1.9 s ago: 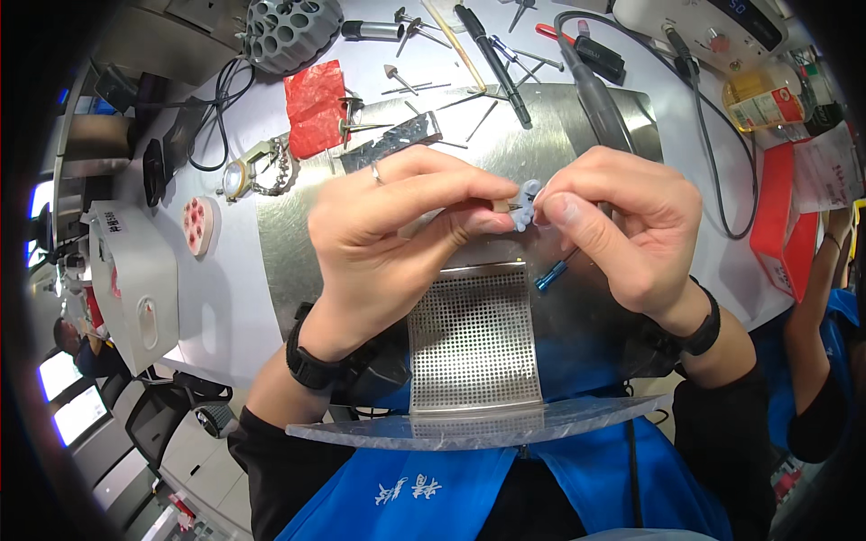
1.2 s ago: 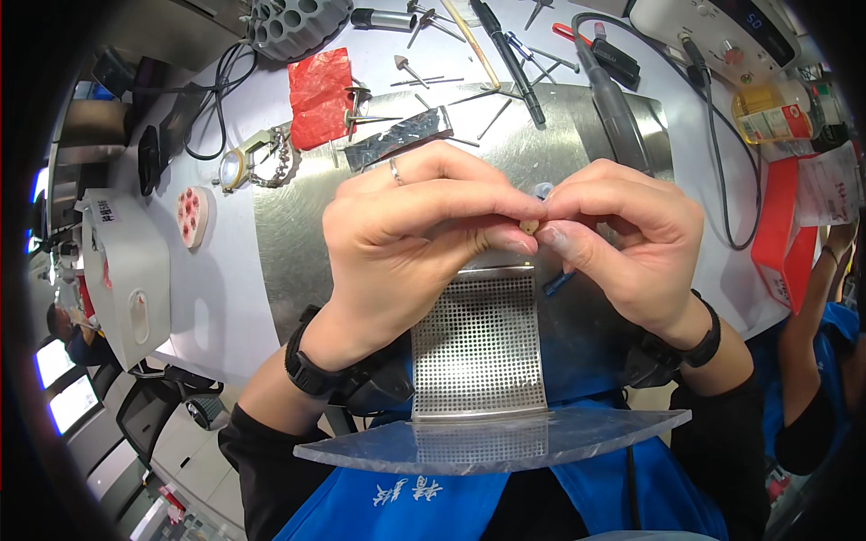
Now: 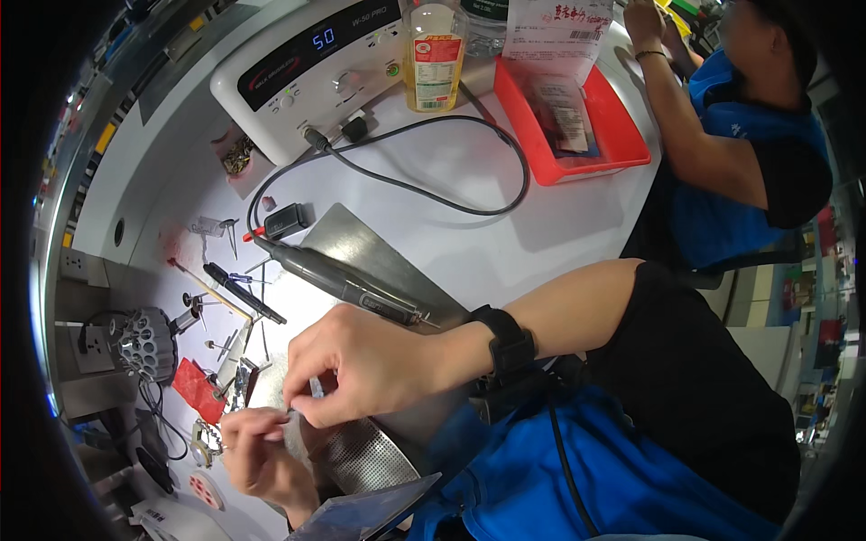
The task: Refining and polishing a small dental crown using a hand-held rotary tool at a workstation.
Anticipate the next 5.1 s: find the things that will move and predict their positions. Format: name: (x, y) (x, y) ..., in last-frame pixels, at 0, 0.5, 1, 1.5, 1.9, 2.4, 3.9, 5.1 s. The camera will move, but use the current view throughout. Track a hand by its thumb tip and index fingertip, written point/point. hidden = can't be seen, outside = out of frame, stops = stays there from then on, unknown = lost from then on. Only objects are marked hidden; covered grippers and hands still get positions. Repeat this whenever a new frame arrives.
left hand: (270, 420)/(270, 418) (299, 409)/(286, 388) (304, 410)/(294, 394) (308, 410)/(295, 391) (313, 411)/(298, 388) (315, 413)/(300, 391) (284, 413)/(276, 403) (287, 426)/(272, 414)
right hand: (308, 407)/(300, 401) (312, 387)/(298, 389) (316, 383)/(302, 385) (319, 383)/(304, 385) (318, 382)/(308, 384) (322, 385)/(311, 387) (309, 417)/(309, 407) (309, 426)/(309, 417)

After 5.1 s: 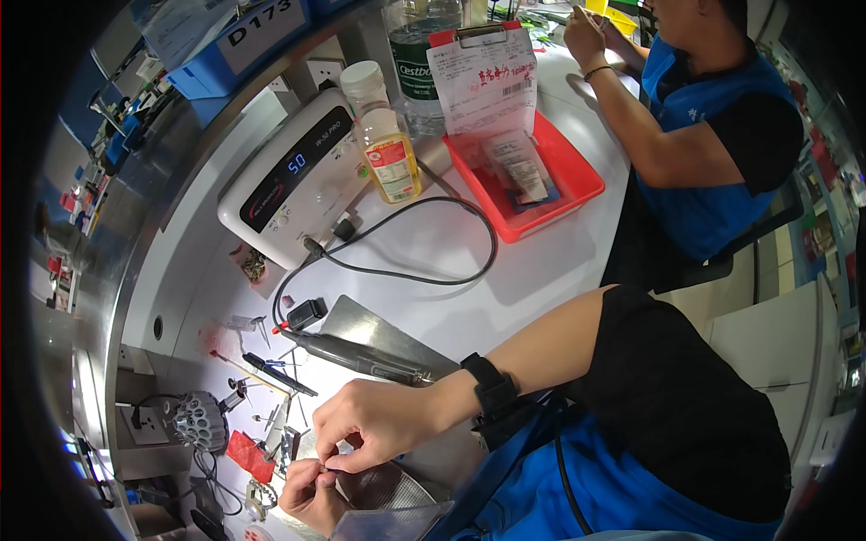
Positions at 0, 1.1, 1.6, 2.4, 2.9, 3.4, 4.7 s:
small ivory dental crown: hidden (339, 457) (332, 457) (339, 458) (342, 459) (341, 458) (328, 425)
left hand: (326, 475)/(314, 466) (347, 464)/(330, 458) (343, 463)/(322, 454) (349, 469)/(328, 459) (355, 467)/(333, 461) (352, 465)/(333, 456) (372, 461)/(355, 454)
right hand: (340, 468)/(340, 463) (345, 448)/(335, 447) (344, 446)/(334, 447) (345, 444)/(335, 448) (354, 444)/(339, 447) (355, 441)/(338, 445) (326, 423)/(328, 435)

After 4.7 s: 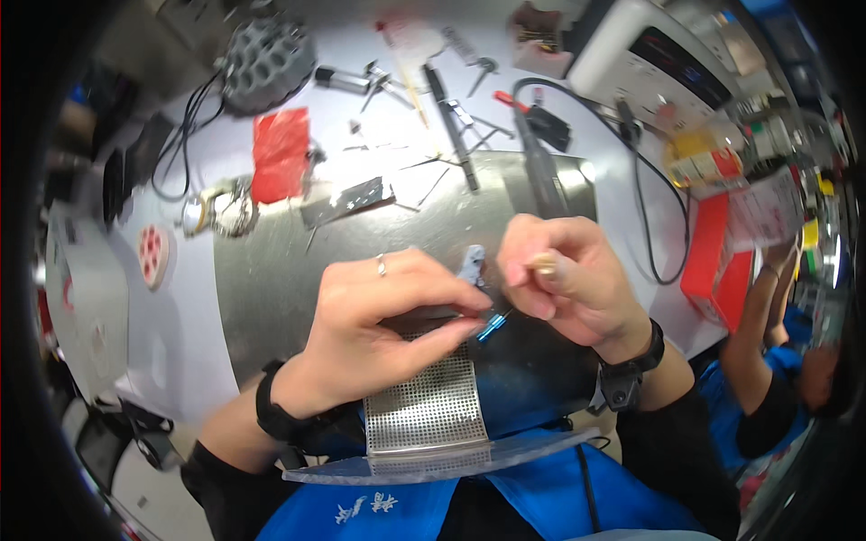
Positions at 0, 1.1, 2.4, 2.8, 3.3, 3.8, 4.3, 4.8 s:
blue-grey dental model: (472, 265) (472, 265) (418, 240) (550, 420) (626, 518) hidden hidden hidden
red tray with clipped work order: (724, 257) (724, 257) (714, 245) (716, 248) (610, 450) (610, 494) (640, 487) (716, 368)
left hand: (466, 324)/(475, 304) (255, 289)/(248, 264) (383, 248)/(402, 214) (361, 130)/(384, 87) (608, 488)/(632, 488) (553, 474)/(585, 465) (440, 405)/(448, 396) (438, 411)/(443, 408)
right hand: (547, 260)/(516, 268) (782, 289)/(787, 284) (729, 300)/(727, 287) (718, 293)/(703, 295) (620, 470)/(619, 455) (595, 509)/(589, 502) (630, 500)/(631, 490) (721, 395)/(711, 388)

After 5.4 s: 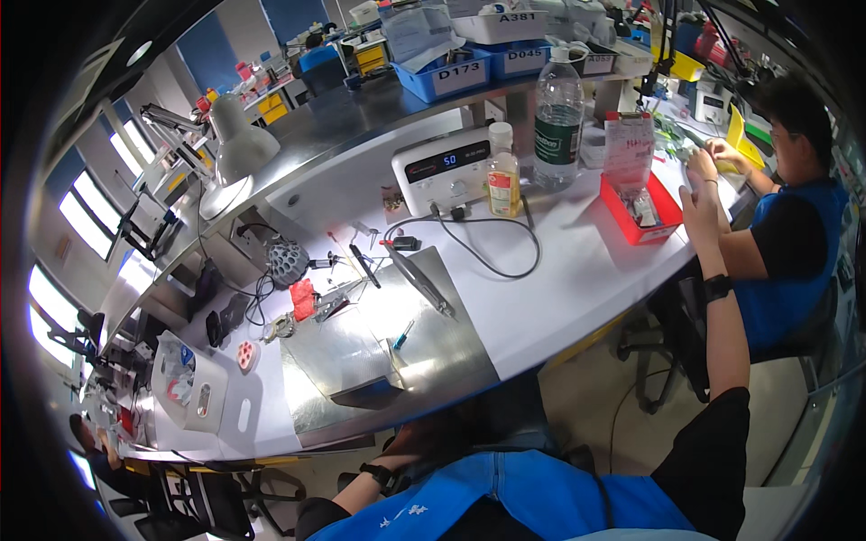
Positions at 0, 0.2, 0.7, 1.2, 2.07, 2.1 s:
metal chain bracelet: (286, 326) (286, 326) (286, 326) (287, 324) (350, 343) (350, 343)
left hand: (438, 442)/(444, 426) (435, 454)/(428, 447) (315, 420)/(322, 397) (299, 340)/(291, 331) (373, 327)/(381, 285) (377, 324)/(387, 275)
right hand: (684, 191)/(689, 176) (659, 157)/(657, 137) (515, 201)/(502, 194) (453, 286)/(442, 271) (403, 279)/(408, 264) (401, 277)/(405, 263)

